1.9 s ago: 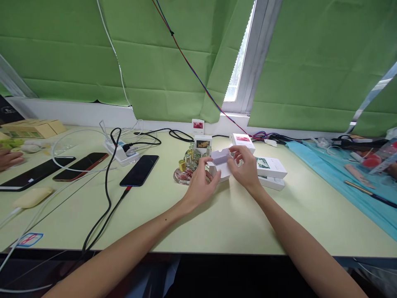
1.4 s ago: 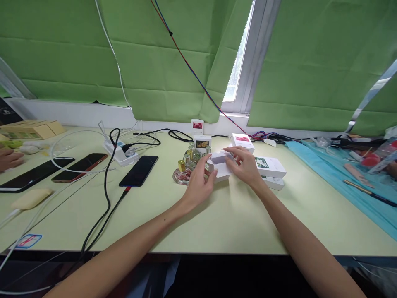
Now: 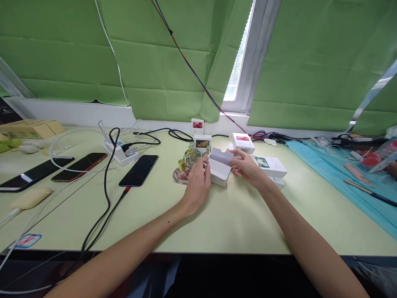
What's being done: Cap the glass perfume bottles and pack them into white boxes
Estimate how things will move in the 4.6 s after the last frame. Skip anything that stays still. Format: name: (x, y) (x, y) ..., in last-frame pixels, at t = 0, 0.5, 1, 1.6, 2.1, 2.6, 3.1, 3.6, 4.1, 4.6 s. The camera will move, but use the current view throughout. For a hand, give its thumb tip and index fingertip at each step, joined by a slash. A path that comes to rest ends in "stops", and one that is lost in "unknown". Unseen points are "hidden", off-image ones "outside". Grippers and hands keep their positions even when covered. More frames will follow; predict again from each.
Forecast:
white perfume box with green picture: (220, 171) (218, 172) (218, 174) (218, 177) (223, 183) (223, 185) stops
round glass perfume bottle with silver cap and green label: (190, 165) (190, 165) (190, 165) (190, 165) (190, 165) (190, 165) (195, 169) (198, 169) (204, 169) (217, 167)
left hand: (209, 166)/(211, 159) (227, 178)/(213, 161) (230, 181)/(213, 168) (227, 183)/(213, 170) (231, 189)/(219, 176) (231, 192)/(220, 179) (233, 196)/(222, 179) stops
right hand: (227, 165)/(227, 155) (225, 169)/(225, 159) (226, 175)/(222, 165) (219, 169)/(221, 165) (216, 154)/(216, 155) unknown

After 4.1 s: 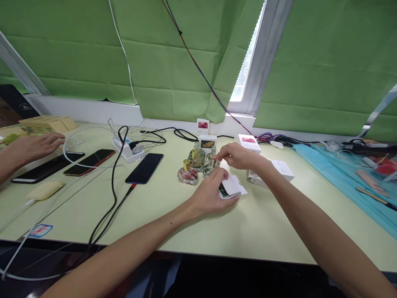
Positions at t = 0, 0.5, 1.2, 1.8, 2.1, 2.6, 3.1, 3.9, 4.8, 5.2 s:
white perfume box with green picture: (230, 189) (229, 188) (224, 183) (222, 180) stops
round glass perfume bottle with silver cap and green label: (210, 170) (223, 168) (232, 168) (235, 168) (233, 168) stops
left hand: (237, 197)/(227, 182) (237, 197)/(227, 181) (233, 190)/(222, 178) (230, 186)/(219, 175) stops
right hand: (229, 158)/(213, 163) (239, 159)/(223, 162) (245, 157)/(232, 160) (242, 157)/(234, 158) (236, 156)/(234, 149) (234, 165)/(233, 157) (234, 166)/(234, 156) (232, 167)/(233, 157) (232, 157)/(240, 151) (232, 157)/(240, 154)

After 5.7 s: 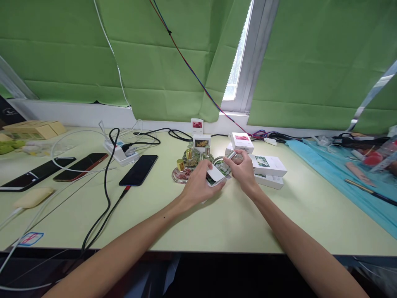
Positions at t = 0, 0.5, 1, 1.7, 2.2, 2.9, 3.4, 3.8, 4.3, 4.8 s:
right hand: (224, 157)/(231, 152) (223, 158)/(230, 153) (221, 159)/(230, 155) (220, 160)/(229, 156) (220, 161)/(228, 156) (218, 162)/(227, 158) (219, 160)/(227, 159) (228, 150)/(231, 162) (227, 151)/(230, 162) (226, 154)/(229, 164)

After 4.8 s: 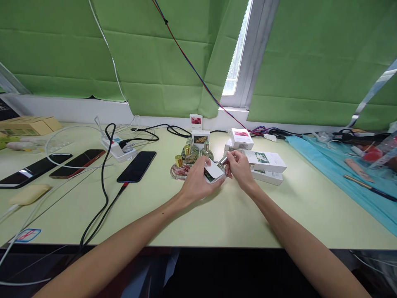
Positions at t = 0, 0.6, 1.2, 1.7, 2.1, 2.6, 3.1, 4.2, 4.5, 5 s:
left hand: (222, 179)/(210, 167) (222, 179)/(210, 166) (223, 179)/(210, 166) (223, 178)/(210, 166) (223, 178)/(210, 165) (224, 178)/(210, 166) (224, 178)/(210, 166) (224, 180)/(210, 159) (225, 178)/(213, 156) (225, 179)/(213, 155)
right hand: (224, 149)/(228, 160) (224, 150)/(227, 160) (223, 151)/(225, 161) (221, 153)/(221, 161) (221, 153)/(220, 162) (221, 155)/(220, 161) (220, 157)/(220, 161) (221, 158)/(222, 151) (223, 155)/(224, 150) (222, 154)/(222, 151)

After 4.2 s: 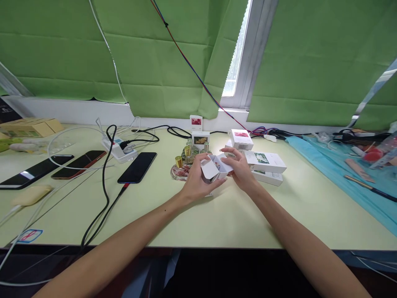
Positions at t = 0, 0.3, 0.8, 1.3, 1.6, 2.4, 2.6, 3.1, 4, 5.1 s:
left hand: (224, 181)/(210, 160) (225, 179)/(213, 157) (225, 179)/(213, 156) (225, 181)/(213, 156) (225, 181)/(213, 156) (225, 181)/(210, 154) (224, 179)/(209, 153) (221, 175)/(209, 152) (217, 166)/(210, 153) (216, 167)/(209, 151)
right hand: (221, 158)/(222, 152) (223, 156)/(224, 151) (222, 155)/(222, 152) (225, 148)/(222, 149) (225, 148)/(221, 149) (217, 159)/(219, 152) (216, 159)/(219, 152) (216, 160)/(219, 153) (217, 161)/(216, 151) (215, 163)/(214, 157)

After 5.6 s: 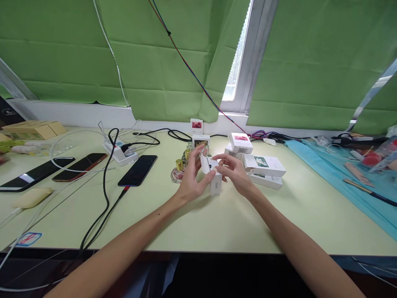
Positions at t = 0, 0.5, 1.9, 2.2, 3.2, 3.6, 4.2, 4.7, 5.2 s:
left hand: (215, 171)/(205, 145) (217, 171)/(216, 152) (214, 169)/(214, 158) (212, 169)/(214, 158) (209, 168)/(212, 158) stops
right hand: (215, 167)/(213, 161) (216, 168)/(215, 161) (211, 171)/(213, 158) (209, 174)/(213, 157) stops

